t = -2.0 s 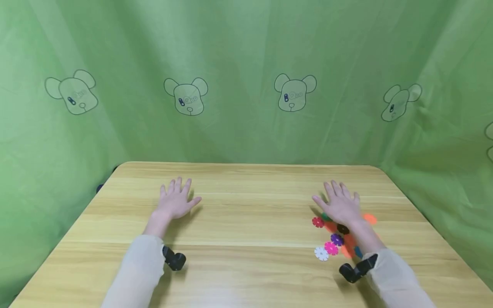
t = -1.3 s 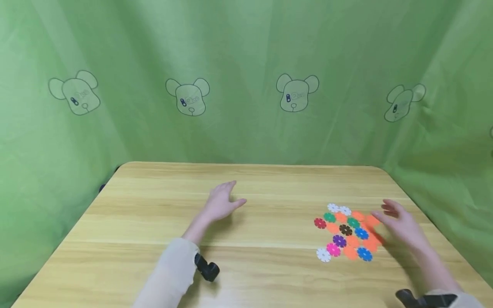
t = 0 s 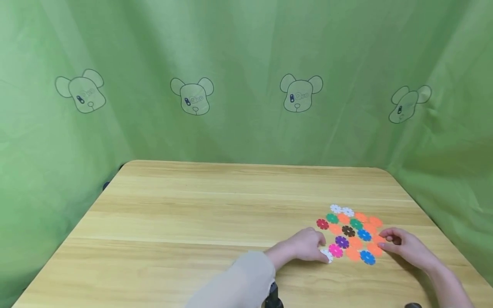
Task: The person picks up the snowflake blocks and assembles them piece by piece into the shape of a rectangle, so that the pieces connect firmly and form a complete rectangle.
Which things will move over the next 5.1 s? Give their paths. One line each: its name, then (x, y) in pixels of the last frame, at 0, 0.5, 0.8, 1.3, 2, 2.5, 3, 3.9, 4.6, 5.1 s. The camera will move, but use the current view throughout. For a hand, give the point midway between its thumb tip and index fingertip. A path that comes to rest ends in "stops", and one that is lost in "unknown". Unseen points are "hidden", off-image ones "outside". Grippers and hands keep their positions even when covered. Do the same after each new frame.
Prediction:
white snowflake block: (327, 255) (326, 253) (326, 251) (324, 251) (319, 242) (303, 230) (271, 216) (251, 214) stops
orange snowflake block: (379, 240) (379, 240) (380, 241) (380, 240) (377, 235) (345, 220) (306, 216) (266, 212) (262, 215) (261, 216)
left hand: (337, 250) (339, 246) (339, 246) (335, 251) (334, 245) (318, 231) (287, 213) (264, 211) stops
right hand: (387, 238) (388, 237) (388, 238) (389, 238) (387, 231) (355, 217) (316, 212) (278, 210) (275, 215) (273, 217)

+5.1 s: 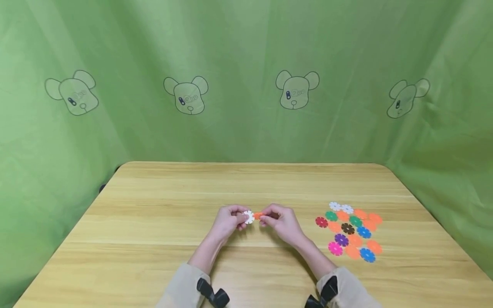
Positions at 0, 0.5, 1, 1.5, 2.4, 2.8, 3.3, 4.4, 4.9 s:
red snowflake block: (321, 222) (321, 222) (321, 222) (321, 222) (321, 222) (321, 222) (321, 221) (276, 211) (269, 214)
right hand: (271, 217) (271, 218) (270, 217) (272, 215) (305, 209) (330, 214) (330, 220) (285, 210) (277, 211)

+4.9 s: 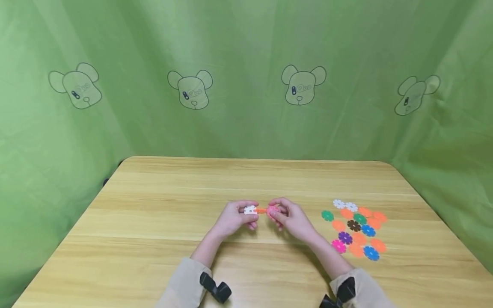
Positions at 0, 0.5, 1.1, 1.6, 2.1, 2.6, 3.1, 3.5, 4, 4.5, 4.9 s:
red snowflake block: (273, 210) (272, 211) (269, 211) (268, 213) (265, 215) stops
green snowflake block: (327, 216) (327, 216) (327, 216) (327, 216) (327, 216) (327, 216) (327, 216) (327, 216) (329, 217) (327, 216) (302, 214)
left hand: (270, 210) (271, 211) (270, 209) (269, 212) (273, 215) (277, 216) stops
right hand: (281, 207) (280, 208) (278, 209) (277, 210) (277, 213) (278, 213) (312, 204) (340, 204) (337, 213) (336, 212) (311, 210)

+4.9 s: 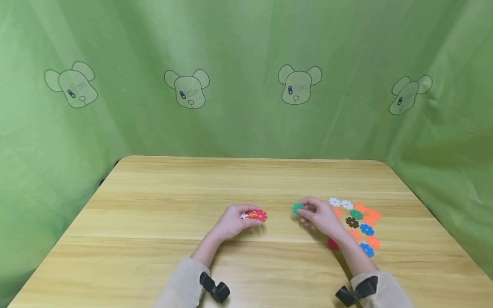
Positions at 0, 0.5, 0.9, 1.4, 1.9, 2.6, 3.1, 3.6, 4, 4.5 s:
green snowflake block: (298, 210) (276, 212) (273, 213) (270, 215) (267, 218) stops
right hand: (308, 209) (286, 212) (282, 212) (280, 217) (278, 221) (280, 219) (316, 208) (345, 215) (345, 223) (342, 221)

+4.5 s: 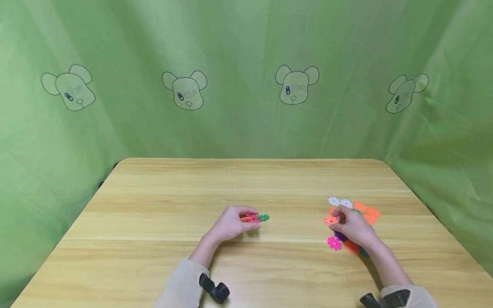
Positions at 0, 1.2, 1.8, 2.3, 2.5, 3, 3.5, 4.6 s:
green snowflake block: (263, 217) (263, 219) (263, 218) (262, 219) (262, 220) (261, 220) (258, 222) (252, 221)
orange snowflake block: (331, 220) (275, 218) (274, 218) (272, 218) (272, 219) (271, 218) (268, 221) (261, 221)
right hand: (341, 220) (287, 215) (285, 215) (283, 217) (283, 217) (281, 217) (280, 219) (297, 208)

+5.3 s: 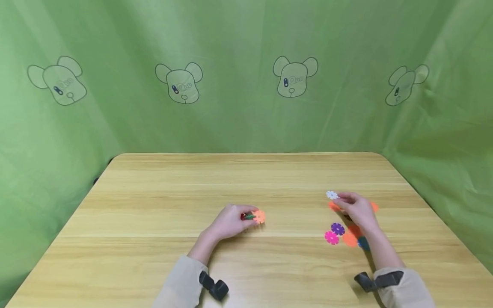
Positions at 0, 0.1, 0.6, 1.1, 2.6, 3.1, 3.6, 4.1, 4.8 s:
orange snowflake block: (334, 205) (334, 205) (334, 206) (320, 204) (267, 209) stops
right hand: (345, 196) (345, 198) (343, 206) (330, 200) (279, 210) (277, 212) (279, 213) (305, 201) (344, 188)

